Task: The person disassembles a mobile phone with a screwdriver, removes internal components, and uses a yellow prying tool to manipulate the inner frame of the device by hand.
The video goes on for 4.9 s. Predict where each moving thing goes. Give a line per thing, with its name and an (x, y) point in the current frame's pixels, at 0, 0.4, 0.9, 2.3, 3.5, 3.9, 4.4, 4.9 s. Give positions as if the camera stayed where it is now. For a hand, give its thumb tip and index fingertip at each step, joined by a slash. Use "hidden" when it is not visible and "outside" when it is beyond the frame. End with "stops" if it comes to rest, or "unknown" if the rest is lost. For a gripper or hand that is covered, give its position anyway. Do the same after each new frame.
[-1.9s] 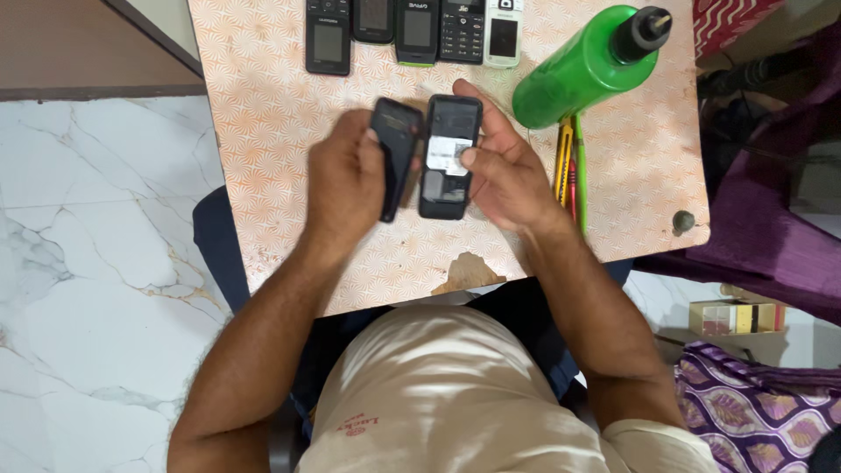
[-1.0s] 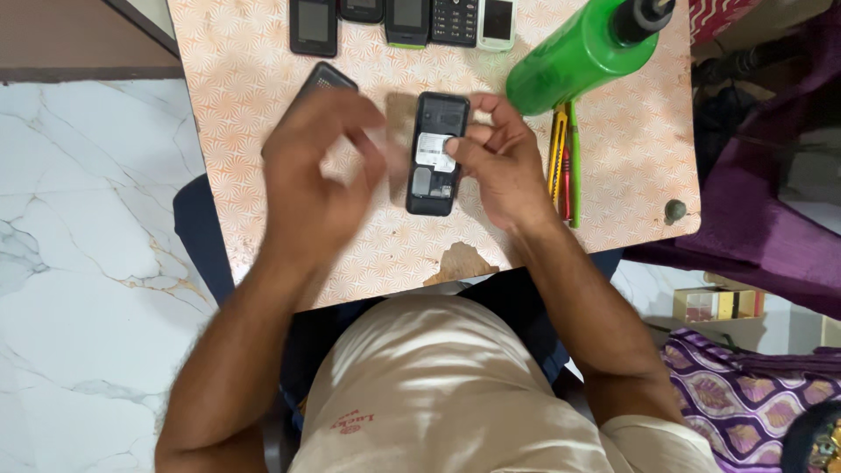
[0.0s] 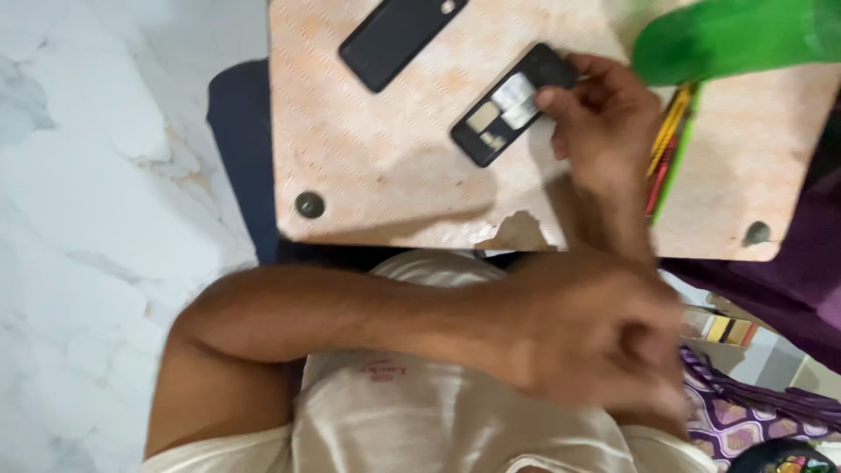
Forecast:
black mobile phone body: (514, 104) (518, 126) (534, 123) (533, 109) (534, 107) (536, 105) (534, 106) (528, 105)
black phone back cover: (401, 28) (416, 51) (460, 36) (463, 3) stops
green plastic bottle: (742, 34) (742, 34) (742, 34) outside outside stops
red precision screwdriver: (664, 172) (664, 172) (664, 172) (664, 172) (664, 172) (657, 152) (663, 143) (651, 147)
left hand: (664, 410)/(615, 378) (433, 112)/(416, 41) (490, 80)/(472, 20) (520, 147)/(532, 75) (522, 143)/(535, 77) (528, 148)/(535, 68) (505, 162)/(524, 68) (513, 166)/(515, 72)
right hand: (537, 86)/(561, 54) (542, 117)/(571, 92) (541, 129)/(583, 99) outside (649, 150)/(665, 132) (659, 160)/(690, 126) (658, 161)/(688, 120) (656, 158)/(669, 119)

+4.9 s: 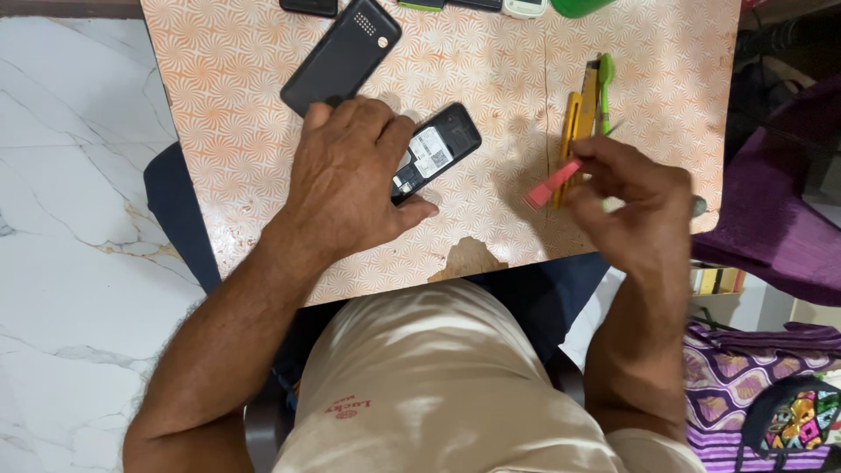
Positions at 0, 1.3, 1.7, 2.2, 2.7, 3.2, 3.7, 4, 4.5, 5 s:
black mobile phone body: (430, 154) (456, 136) (493, 95) (510, 100) (535, 89) (556, 107) (551, 106) (523, 119) (449, 161) (446, 158)
black phone back cover: (342, 58) (356, 45) (392, 56) (443, 42) (434, 41) stops
red precision screwdriver: (569, 171) (509, 132) (573, 109) (585, 121) (624, 125) (656, 156) (653, 148) (608, 151) (523, 174) (503, 159)
left hand: (429, 215)/(409, 124) (388, 130)/(351, 71) (372, 109)/(346, 65) (435, 122)/(367, 28) (496, 237)/(471, 120) (515, 267)/(515, 154) (472, 297)/(528, 234) (270, 165)/(435, 155) (25, 164)/outside (143, 215)/(105, 172)
right hand: (573, 183)/(578, 144) (474, 160)/(479, 113) (505, 138)/(542, 87) (521, 141)/(557, 95) (541, 133)/(592, 93) (557, 150)/(611, 115) (558, 151)/(611, 114) (533, 158)/(573, 121) (471, 191)/(492, 144) (470, 182)/(484, 137)

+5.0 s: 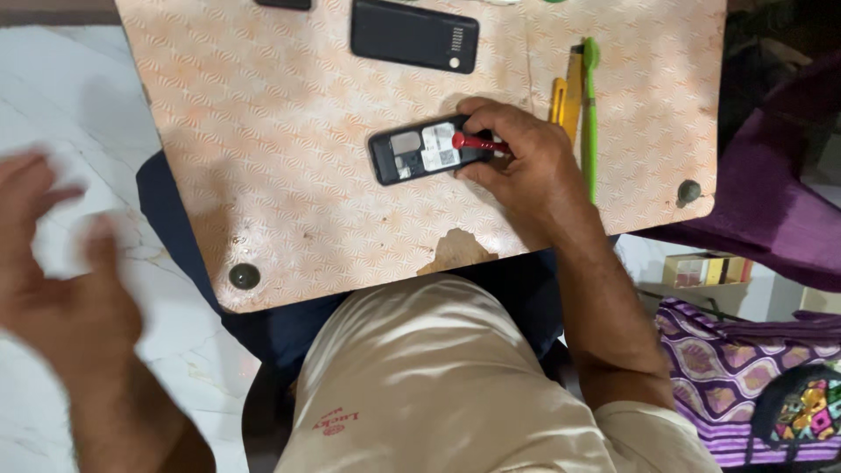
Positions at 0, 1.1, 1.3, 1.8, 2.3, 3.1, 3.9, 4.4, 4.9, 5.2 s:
black mobile phone body: (431, 148) (408, 163) (409, 164) (412, 161) stops
red precision screwdriver: (482, 145) (535, 105) (532, 116) (524, 119) (522, 127) (516, 131) (518, 136) (523, 121) stops
left hand: (132, 219)/(93, 179) (403, 199)/(412, 133) (406, 197)/(415, 138) (409, 196)/(417, 134) (411, 194)/(411, 125) (371, 190)/(385, 132) (380, 203)/(377, 113) (373, 206)/(380, 124) (365, 196)/(380, 123) (365, 195)/(385, 124)
right hand: (456, 172)/(467, 125) (521, 115)/(581, 73) (520, 127)/(584, 85) (509, 135)/(562, 89) (503, 140)/(551, 97) (502, 140)/(551, 95) (509, 135)/(560, 101) (511, 121)/(570, 88) stops

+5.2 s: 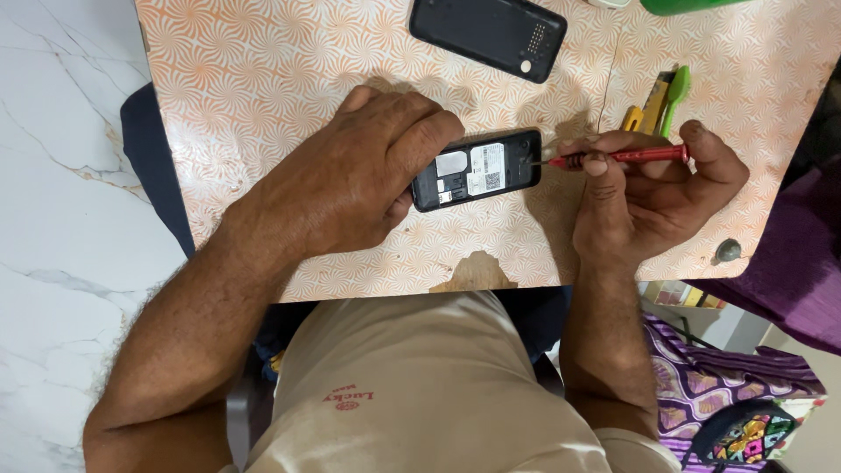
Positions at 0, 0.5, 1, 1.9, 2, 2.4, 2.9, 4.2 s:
red precision screwdriver: (618, 156) (624, 141) (626, 142) (602, 151) (607, 159) (614, 150) (617, 152) (609, 141)
left hand: (411, 197)/(462, 129) (447, 222)/(480, 146) (446, 212)/(481, 150) (448, 213)/(481, 153) (448, 214)/(480, 153) (448, 213)/(480, 149) (445, 212)/(478, 148) (449, 203)/(485, 148)
right hand: (603, 149)/(691, 135) (614, 137)/(697, 128) (609, 138)/(696, 127) (587, 164)/(611, 135) (597, 160)/(624, 135) (589, 152)/(624, 122) (591, 142)/(640, 119) (588, 138)/(630, 114)

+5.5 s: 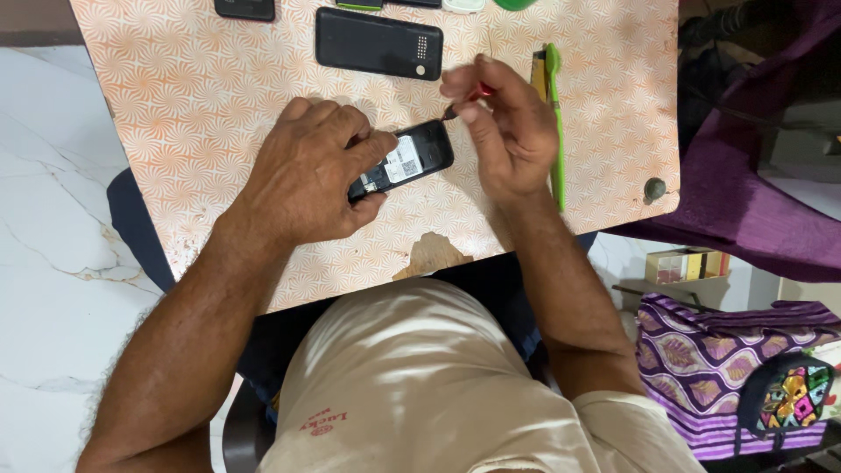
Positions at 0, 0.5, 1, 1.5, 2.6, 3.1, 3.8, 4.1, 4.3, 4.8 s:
red precision screwdriver: (473, 97) (488, 101) (497, 127) (488, 146) (482, 147) (481, 146) (485, 143) (483, 149) stops
left hand: (376, 197)/(388, 143) (375, 196)/(388, 143) (376, 191)/(385, 134) (374, 191)/(384, 134) (372, 191)/(382, 131) (366, 192)/(379, 127) stops
right hand: (452, 105)/(476, 57) (482, 95)/(508, 47) (492, 121)/(530, 91) (466, 144)/(494, 117) (458, 149)/(482, 124) (463, 143)/(480, 117) (467, 130)/(484, 102) (456, 138)/(478, 114) (453, 143)/(477, 111) (483, 151)/(499, 116)

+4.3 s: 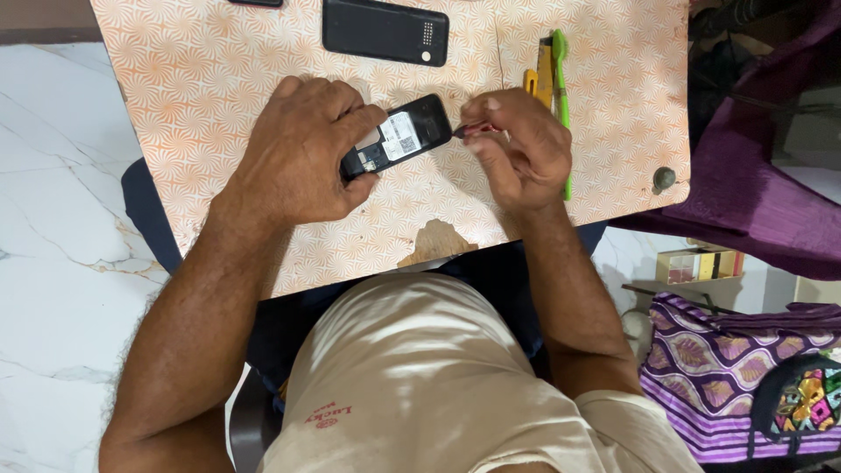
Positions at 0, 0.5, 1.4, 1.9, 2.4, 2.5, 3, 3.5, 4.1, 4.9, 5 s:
red precision screwdriver: (478, 127) (475, 130) (432, 140) (409, 156) (403, 159) (408, 157) (405, 159) (408, 155) (400, 159) (408, 156) (402, 164)
left hand: (368, 181)/(379, 117) (369, 177)/(377, 113) (375, 182)/(377, 107) (371, 184)/(372, 108) (367, 190)/(361, 100) (367, 191)/(361, 99) (365, 191)/(357, 95) (366, 193)/(359, 94) (364, 193)/(358, 99) stops
right hand: (451, 126)/(474, 90) (481, 133)/(496, 95) (429, 138)/(440, 101) (410, 159)/(415, 139) (397, 167)/(398, 143) (403, 158)/(401, 135) (405, 162)/(405, 134) (401, 159)/(402, 131) (393, 166)/(393, 144) (405, 160)/(404, 137) (400, 167)/(401, 145)

